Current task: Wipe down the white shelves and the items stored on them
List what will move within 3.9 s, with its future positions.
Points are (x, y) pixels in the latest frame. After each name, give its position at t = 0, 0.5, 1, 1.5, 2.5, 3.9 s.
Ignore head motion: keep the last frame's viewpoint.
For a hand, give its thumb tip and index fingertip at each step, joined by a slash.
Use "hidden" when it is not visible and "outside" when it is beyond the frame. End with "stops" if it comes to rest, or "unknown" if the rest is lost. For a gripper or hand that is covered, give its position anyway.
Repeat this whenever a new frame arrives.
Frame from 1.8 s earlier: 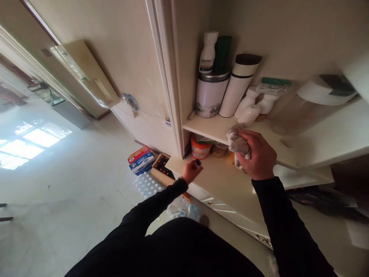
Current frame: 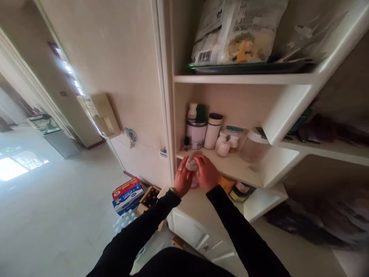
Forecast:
gray cleaning cloth: (192, 164) (177, 162) (236, 178) (246, 181) (201, 166) (247, 183)
left hand: (190, 172)/(191, 159) (176, 169)/(177, 160) (192, 169)/(193, 158) stops
right hand: (199, 170)/(192, 160) (180, 163)/(176, 157) (239, 188)/(232, 175) (245, 186)/(246, 174) (207, 172)/(207, 165) (251, 194)/(242, 179)

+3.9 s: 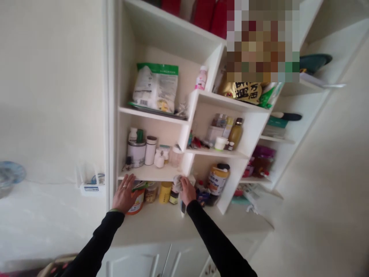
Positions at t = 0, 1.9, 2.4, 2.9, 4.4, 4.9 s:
gray cleaning cloth: (179, 184) (176, 183) (173, 199) (167, 228) hidden hidden
left hand: (136, 189)/(136, 177) (135, 187)/(133, 174) (177, 199)/(170, 189) (181, 254)/(170, 232) unknown
right hand: (182, 190)/(176, 182) (171, 183)/(174, 178) (175, 188)/(172, 191) (163, 224)/(155, 228) unknown

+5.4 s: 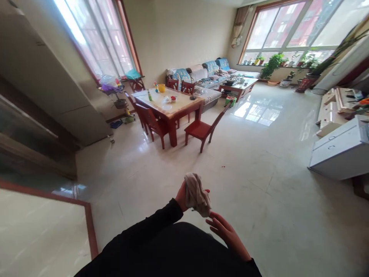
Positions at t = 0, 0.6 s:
gray cleaning cloth: (197, 194) (230, 141)
left hand: (194, 171)/(207, 180) (221, 132)/(227, 133)
right hand: (215, 217)/(208, 214) (257, 137)/(249, 143)

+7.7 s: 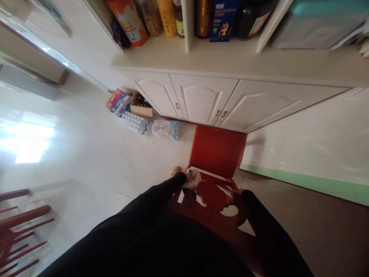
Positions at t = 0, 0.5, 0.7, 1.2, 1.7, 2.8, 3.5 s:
gray cleaning cloth: hidden hidden hidden (168, 139) (191, 120) (230, 60) (265, 59)

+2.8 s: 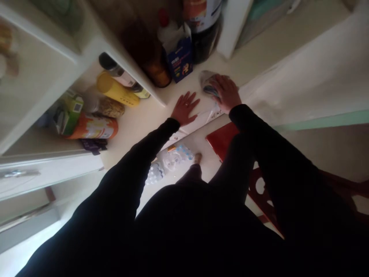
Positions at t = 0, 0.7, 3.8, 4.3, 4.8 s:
gray cleaning cloth: (210, 85) (241, 63) hidden hidden hidden
right hand: (211, 93)/(212, 81) (248, 76)/(238, 66) unknown

